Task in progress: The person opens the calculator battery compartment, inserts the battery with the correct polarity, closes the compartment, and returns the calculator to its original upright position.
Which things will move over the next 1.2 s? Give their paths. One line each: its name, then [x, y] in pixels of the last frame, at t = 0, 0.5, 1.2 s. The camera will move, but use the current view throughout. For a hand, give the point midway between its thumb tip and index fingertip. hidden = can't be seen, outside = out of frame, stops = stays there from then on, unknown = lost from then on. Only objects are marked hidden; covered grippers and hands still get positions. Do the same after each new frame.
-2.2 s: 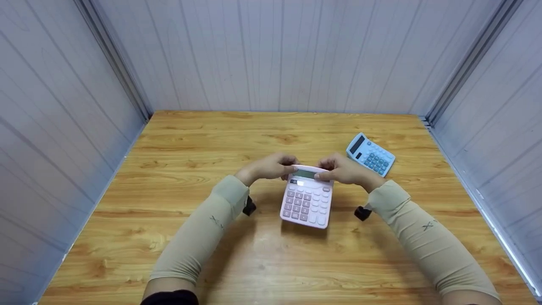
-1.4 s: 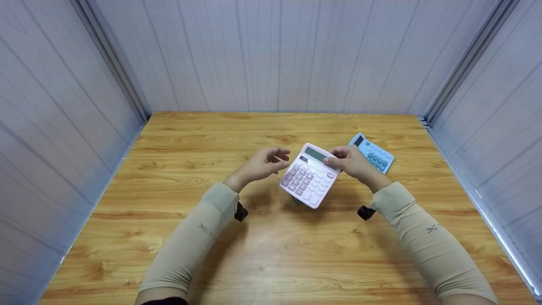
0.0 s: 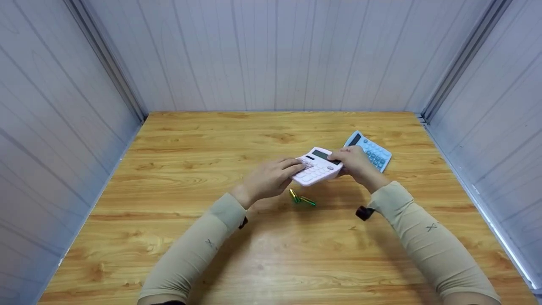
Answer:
pink calculator: [315, 167] [315, 165] [306, 154]
left hand: [297, 170] [296, 167] [291, 157]
right hand: [324, 158] [323, 152] [330, 137]

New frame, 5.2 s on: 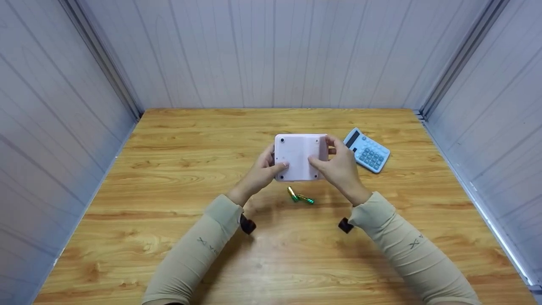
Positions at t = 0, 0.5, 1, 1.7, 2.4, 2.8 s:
pink calculator: [302, 158] [299, 155] [299, 154] [299, 154] [292, 154] [289, 153]
pink battery cover: [317, 154] [318, 156] [319, 154] [318, 153] [332, 146] [341, 149]
left hand: [285, 151] [282, 149] [283, 148] [283, 147] [276, 148] [273, 147]
right hand: [313, 146] [314, 144] [311, 149] [310, 151] [326, 144] [334, 147]

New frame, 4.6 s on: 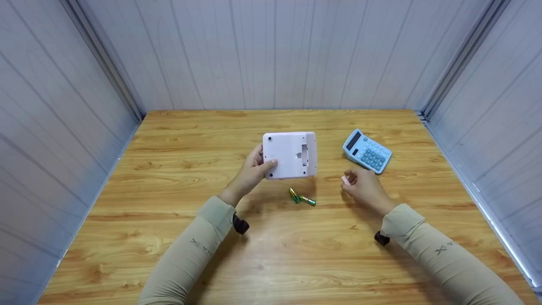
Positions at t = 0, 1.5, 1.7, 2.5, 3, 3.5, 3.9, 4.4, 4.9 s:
pink calculator: [290, 155] [266, 153] [263, 153] [259, 154] [258, 154] [258, 155] [259, 155] [263, 154] [270, 155]
green and gold battery: [308, 201] [308, 201] [308, 201] [308, 201] [307, 200] [308, 198] [309, 194] [313, 175] [315, 164]
left hand: [273, 149] [250, 146] [247, 147] [242, 148] [242, 148] [242, 148] [243, 149] [247, 149] [254, 149]
right hand: [341, 178] [339, 182] [335, 180] [312, 187] [305, 195] [304, 200] [307, 196] [310, 178] [311, 167]

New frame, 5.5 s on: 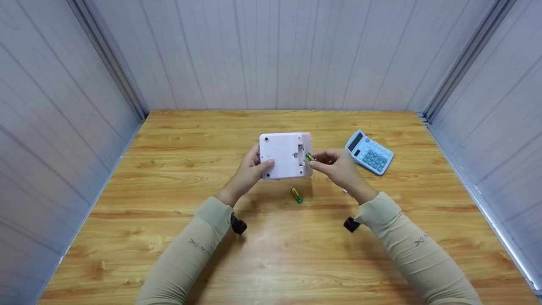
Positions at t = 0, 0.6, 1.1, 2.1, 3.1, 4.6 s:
pink calculator: [285, 156] [291, 157] stops
left hand: [270, 150] [275, 151] [278, 152] [282, 153] [282, 155] [278, 153]
right hand: [307, 159] [308, 154] [310, 151] [313, 150] [316, 151] [335, 160]

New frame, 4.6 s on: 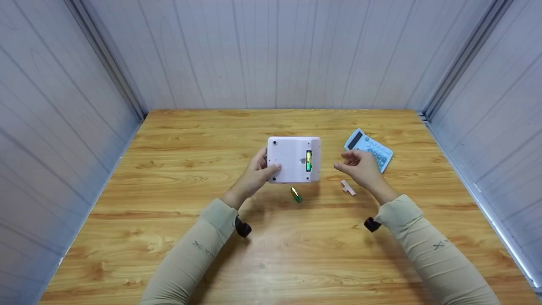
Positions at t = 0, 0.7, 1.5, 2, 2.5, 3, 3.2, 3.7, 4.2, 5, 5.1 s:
pink battery cover: [348, 187] [348, 187] [346, 185] [345, 184] [344, 178] [339, 170] [336, 166] [331, 160] [327, 157] [316, 159] [316, 158]
right hand: [335, 159] [341, 173] [342, 187] [342, 187] [339, 182] [333, 171] [332, 167] [326, 159] [320, 156] [311, 159] [310, 158]

